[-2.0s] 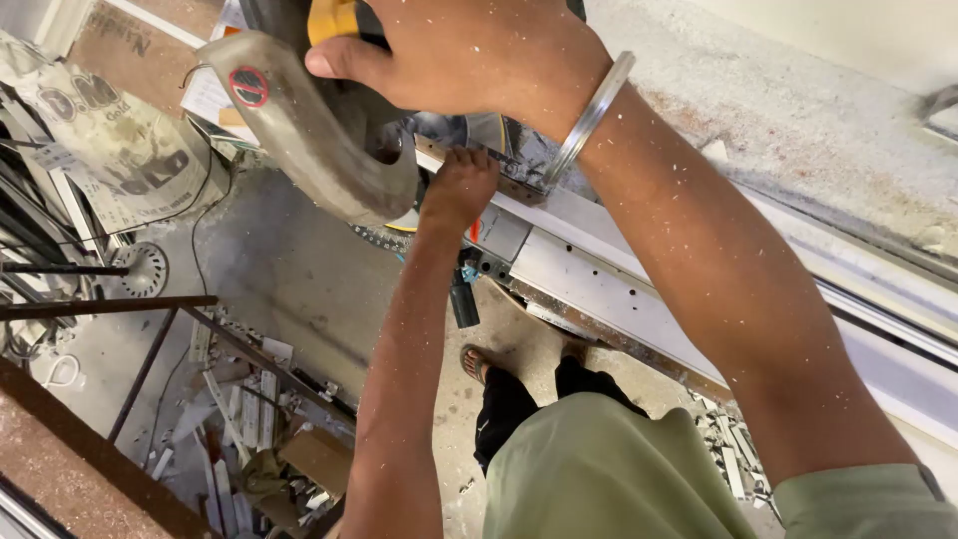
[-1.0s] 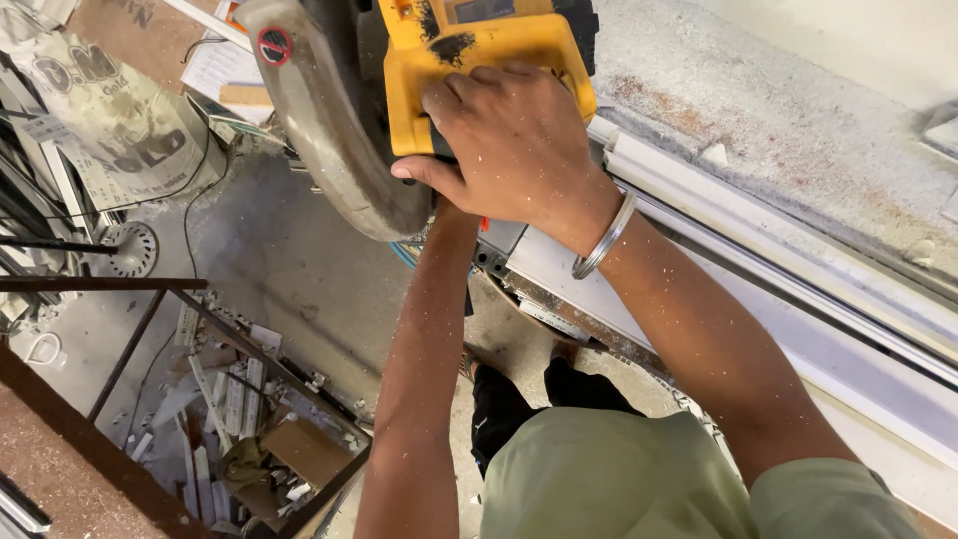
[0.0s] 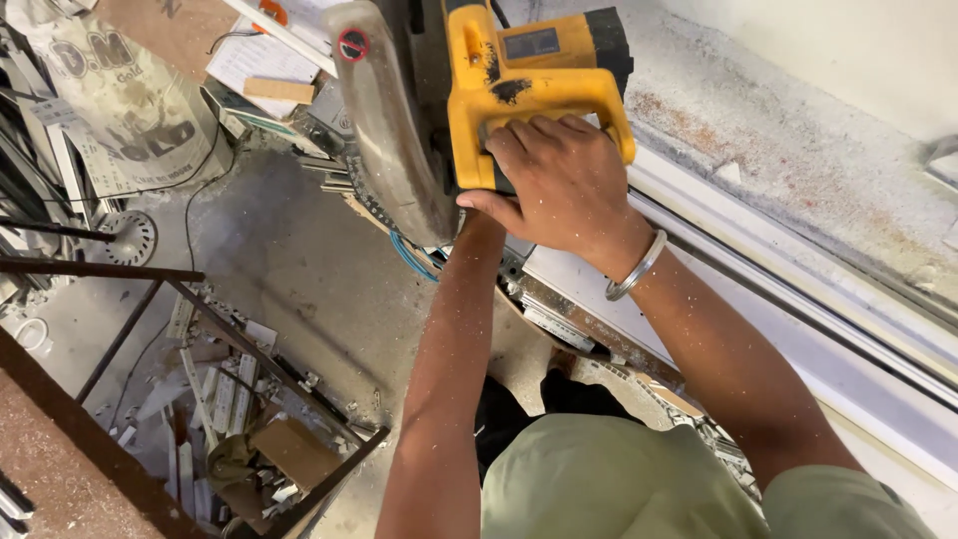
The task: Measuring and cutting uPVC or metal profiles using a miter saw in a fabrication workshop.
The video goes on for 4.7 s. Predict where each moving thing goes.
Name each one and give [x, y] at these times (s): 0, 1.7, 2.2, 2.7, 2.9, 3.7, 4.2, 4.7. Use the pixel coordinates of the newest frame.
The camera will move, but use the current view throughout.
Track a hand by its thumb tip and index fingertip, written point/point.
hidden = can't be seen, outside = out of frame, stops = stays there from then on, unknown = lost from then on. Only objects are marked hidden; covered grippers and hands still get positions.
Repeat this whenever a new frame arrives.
yellow and black miter saw head: [457, 105] [579, 96] [579, 96] [579, 96] hidden hidden hidden hidden
white uPVC strip with black seal: [284, 36] [311, 104] outside outside outside outside stops
pencil with orange end: hidden [307, 205] [81, 31] outside outside [196, 9] [207, 53] [198, 79]
left hand: [545, 157]/[533, 130] [294, 149]/[295, 136] outside outside outside outside [224, 24]/[226, 5] [215, 39]/[208, 14]

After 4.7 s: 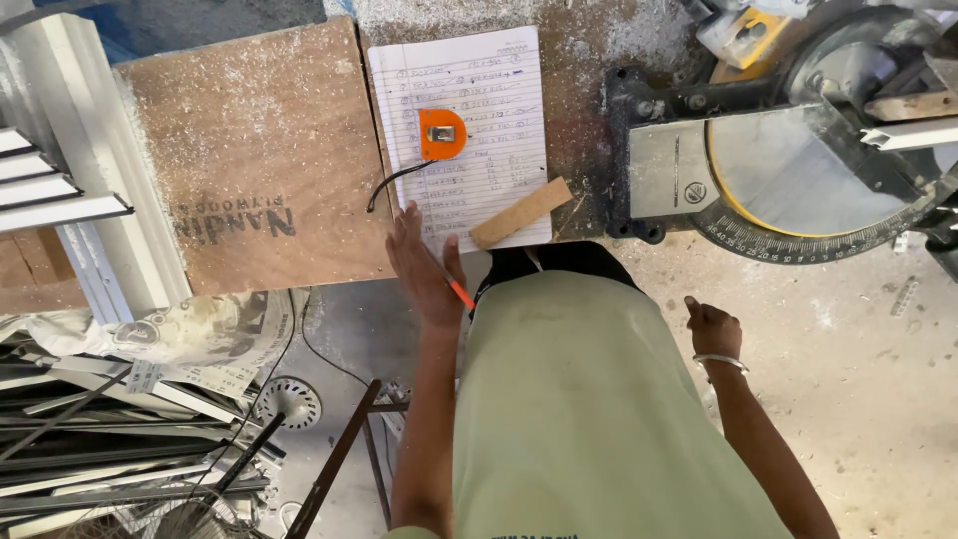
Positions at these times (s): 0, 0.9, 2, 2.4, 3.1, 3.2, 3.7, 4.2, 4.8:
pencil with orange end: [454, 287] [514, 256] [513, 186] stops
black and blue pen: hidden hidden hidden hidden [334, 395] [289, 404] [239, 389] [90, 359] outside
blue pen cap: hidden hidden hidden hidden hidden [278, 420] [212, 402] [119, 377] [210, 401]
left hand: [447, 233]/[417, 213] [495, 203]/[495, 171] [362, 343]/[365, 334] [376, 333]/[369, 328] [328, 401]/[327, 401] [283, 416]/[279, 417] [255, 422]/[251, 414] [103, 366]/[118, 364] outside
right hand: [688, 300]/[685, 319] [694, 316]/[685, 315] [554, 363]/[563, 337] [545, 393]/[550, 378] [551, 351]/[551, 342] [525, 346]/[523, 338] [234, 424]/[235, 405] [113, 389]/[129, 377] [210, 394]/[217, 417]

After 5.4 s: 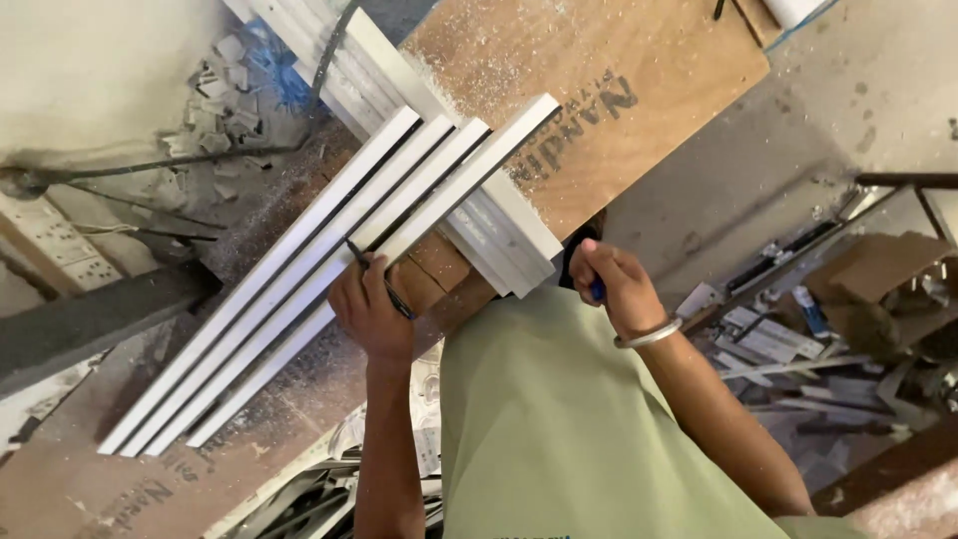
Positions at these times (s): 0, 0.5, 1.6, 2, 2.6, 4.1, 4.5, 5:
white uPVC strip with black seal: [374, 269] [450, 275] [451, 275] [459, 266] [446, 277] [446, 277] [447, 277] [471, 254]
black and blue pen: [380, 279] [456, 293] [445, 305] [467, 267] [386, 339] [448, 311] [409, 310] [387, 281]
left hand: [394, 265]/[379, 257] [472, 284]/[468, 268] [482, 281]/[476, 276] [502, 253]/[495, 235] [422, 317]/[420, 302] [483, 282]/[478, 277] [444, 280]/[438, 275] [406, 259]/[388, 240]
right hand: [593, 245]/[591, 278] [507, 209]/[508, 220] [525, 218]/[523, 218] [526, 221]/[523, 219] [528, 222]/[523, 221] [529, 218]/[526, 219] [529, 221]/[526, 220] [523, 225]/[532, 199]

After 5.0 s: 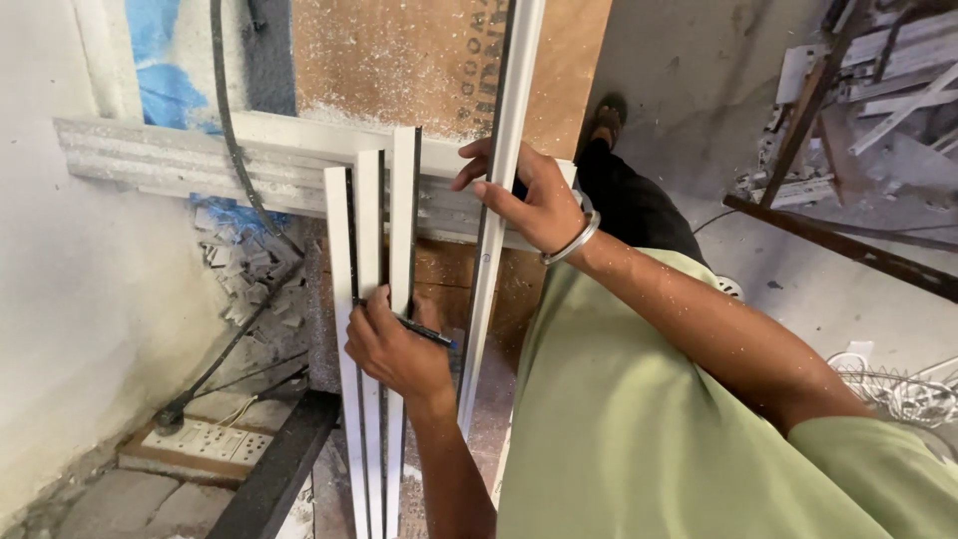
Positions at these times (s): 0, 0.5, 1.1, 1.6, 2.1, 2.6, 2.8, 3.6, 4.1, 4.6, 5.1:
white uPVC strip with black seal: [494, 225] [496, 201] [498, 217] [503, 226] [500, 231] [499, 232] [499, 234] [514, 229] [523, 227] [512, 220] [509, 218]
white uPVC strip with black seal: [398, 329] [453, 239] [470, 209] [474, 225] [472, 228] [472, 230] [472, 229] [487, 226] [496, 227] [486, 218] [485, 217]
white uPVC strip with black seal: [370, 352] [370, 352] [370, 352] [370, 352] [370, 352] [370, 352] [370, 352] [370, 347] [397, 347] [412, 288] [457, 218]
black and blue pen: [412, 325] [459, 287] [427, 265] [422, 348] [448, 313] [452, 314] [456, 309] [391, 326] [389, 312] [433, 275] [420, 323]
left hand: [414, 293]/[385, 290] [480, 233]/[451, 233] [459, 223]/[435, 211] [458, 310]/[436, 303] [465, 260]/[455, 260] [467, 259]/[459, 260] [467, 255]/[459, 256] [391, 286]/[359, 281] [395, 270]/[370, 267] [441, 226]/[416, 215] [418, 285]/[430, 263]
right hand: [479, 189]/[470, 155] [489, 168]/[467, 163] [473, 187]/[482, 166] [481, 187]/[489, 167] [479, 185]/[488, 159] [478, 184]/[488, 159] [479, 183]/[487, 157] [490, 183]/[496, 145] [491, 193]/[484, 139] [482, 204]/[471, 148] [473, 200]/[476, 177]

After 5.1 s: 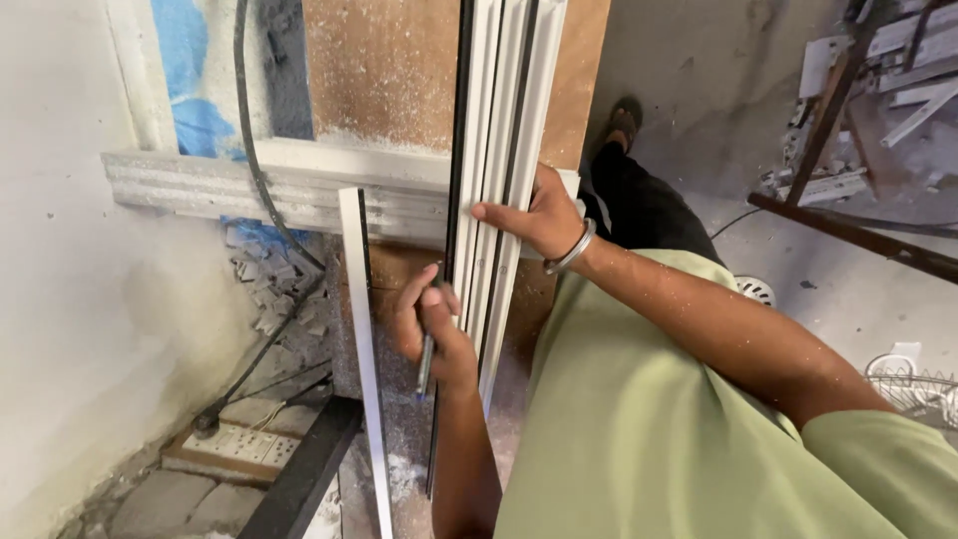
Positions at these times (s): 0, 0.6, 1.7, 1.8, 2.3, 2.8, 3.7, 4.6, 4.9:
white uPVC strip with black seal: [489, 232] [486, 240] [486, 246] [486, 245] [488, 248] [486, 246] [481, 240] [484, 234] [493, 135]
white uPVC strip with black seal: [465, 232] [466, 233] [462, 247] [462, 246] [464, 246] [463, 247] [457, 240] [455, 235] [448, 200]
white uPVC strip with black seal: [368, 367] [368, 367] [368, 367] [368, 367] [368, 367] [368, 367] [365, 370] [400, 346] [461, 286]
black and blue pen: [430, 335] [434, 267] [461, 323] [462, 323] [465, 319] [422, 355] [392, 329] [400, 328] [491, 271]
left hand: [427, 299]/[439, 277] [464, 228]/[437, 220] [467, 272]/[457, 273] [467, 271]/[457, 272] [468, 269]/[459, 272] [421, 306]/[419, 304] [390, 287]/[359, 278] [415, 279]/[388, 278] [500, 221]/[474, 217]
right hand: [477, 216]/[481, 194] [471, 207]/[481, 187] [471, 205]/[480, 182] [471, 205]/[480, 183] [470, 206]/[482, 184] [470, 207]/[482, 185] [466, 200]/[475, 179] [477, 197]/[490, 163] [514, 159]/[484, 176]

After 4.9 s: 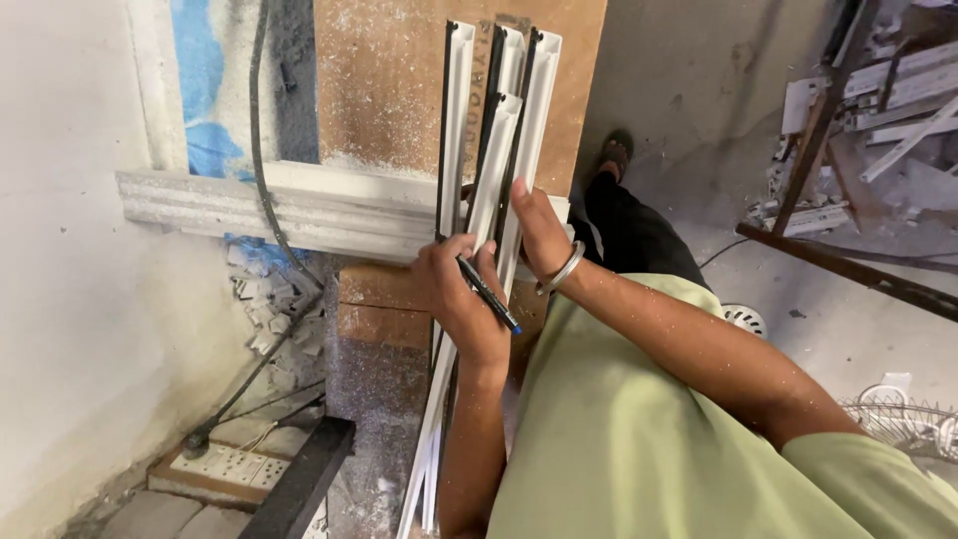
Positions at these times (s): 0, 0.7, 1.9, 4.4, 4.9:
white uPVC strip with black seal: [512, 247] [512, 260] [508, 271] outside outside
white uPVC strip with black seal: [489, 165] [497, 227] [493, 251] outside outside
white uPVC strip with black seal: [446, 225] [448, 239] [446, 264] outside outside
white uPVC strip with black seal: [457, 307] [473, 292] [468, 289] outside outside
black and blue pen: [485, 292] [440, 300] [439, 354] hidden hidden
left hand: [494, 245]/[469, 240] [464, 260]/[448, 251] [459, 304]/[452, 302] unknown
right hand: [508, 188]/[480, 203] [484, 213]/[481, 211] [483, 210]/[482, 208] unknown

